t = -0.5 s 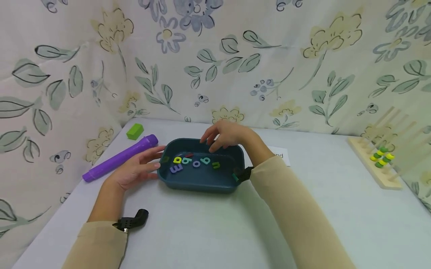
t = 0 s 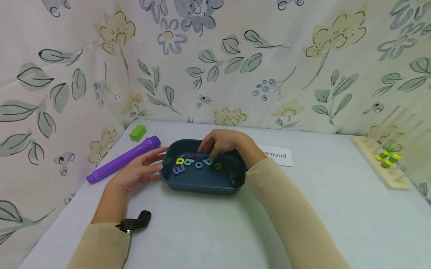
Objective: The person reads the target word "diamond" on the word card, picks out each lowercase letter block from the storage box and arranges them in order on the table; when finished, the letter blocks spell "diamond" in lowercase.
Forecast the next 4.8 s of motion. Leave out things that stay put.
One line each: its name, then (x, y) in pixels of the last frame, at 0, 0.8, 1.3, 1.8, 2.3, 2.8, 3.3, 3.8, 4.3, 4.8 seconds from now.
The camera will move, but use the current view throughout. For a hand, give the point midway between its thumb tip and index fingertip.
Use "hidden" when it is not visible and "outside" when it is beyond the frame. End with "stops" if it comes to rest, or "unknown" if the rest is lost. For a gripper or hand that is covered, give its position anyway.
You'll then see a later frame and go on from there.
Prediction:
teal letter d block: (207, 161) (207, 165) (207, 166) (207, 167) (205, 165) (203, 155) (212, 152) (224, 147) (238, 142) (244, 149)
right hand: (204, 156) (204, 166) (205, 167) (207, 169) (205, 166) (200, 157) (210, 155) (221, 149) (235, 144) (241, 152)

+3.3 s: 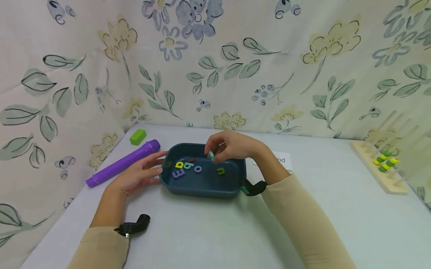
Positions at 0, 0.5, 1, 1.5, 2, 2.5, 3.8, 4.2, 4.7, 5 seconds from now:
teal letter d block: (211, 155) (223, 150) (237, 146) (243, 152) (251, 158) (257, 164) (256, 181) (258, 182) stops
right hand: (209, 158) (221, 152) (234, 147) (240, 155) (248, 161) (256, 168) (256, 184) (257, 185) (259, 186) (261, 186)

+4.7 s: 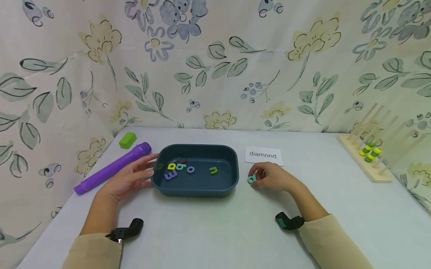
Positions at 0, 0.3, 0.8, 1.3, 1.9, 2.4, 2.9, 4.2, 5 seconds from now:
right hand: (251, 183) (253, 183) (253, 183) (251, 176) (241, 154) (227, 142) (210, 139) (186, 157) (183, 162)

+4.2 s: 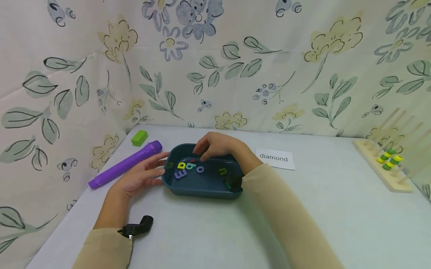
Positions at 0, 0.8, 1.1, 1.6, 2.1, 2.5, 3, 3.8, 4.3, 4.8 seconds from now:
dark red letter i block: (193, 161) (193, 161) (193, 162) (193, 165) (196, 168) (198, 170) (197, 172) (197, 163) (197, 151) (205, 145)
right hand: (197, 157) (194, 162) (193, 164) (192, 168) (196, 169) (199, 172) (198, 173) (196, 166) (199, 154) (203, 146)

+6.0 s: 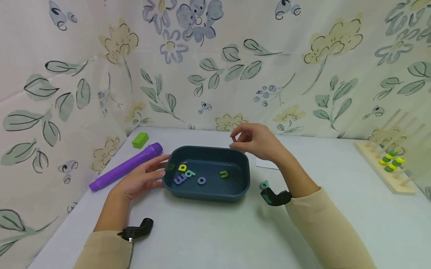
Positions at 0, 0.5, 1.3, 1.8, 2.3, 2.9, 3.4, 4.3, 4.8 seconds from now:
dark red letter i block: (234, 140) (239, 141) (263, 155) (276, 162) (279, 173) (276, 181) (275, 184) stops
right hand: (231, 143) (236, 145) (259, 158) (273, 166) (276, 176) (273, 186) stops

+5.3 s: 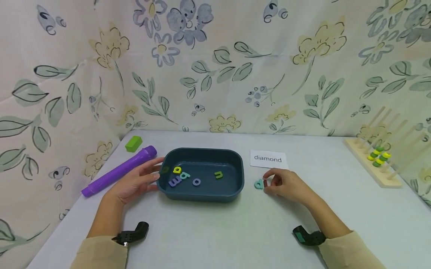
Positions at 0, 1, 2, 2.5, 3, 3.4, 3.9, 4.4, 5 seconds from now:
right hand: (265, 186) (259, 159) (223, 149) (208, 156) (196, 156) (186, 160) (177, 165) (175, 169) (173, 172)

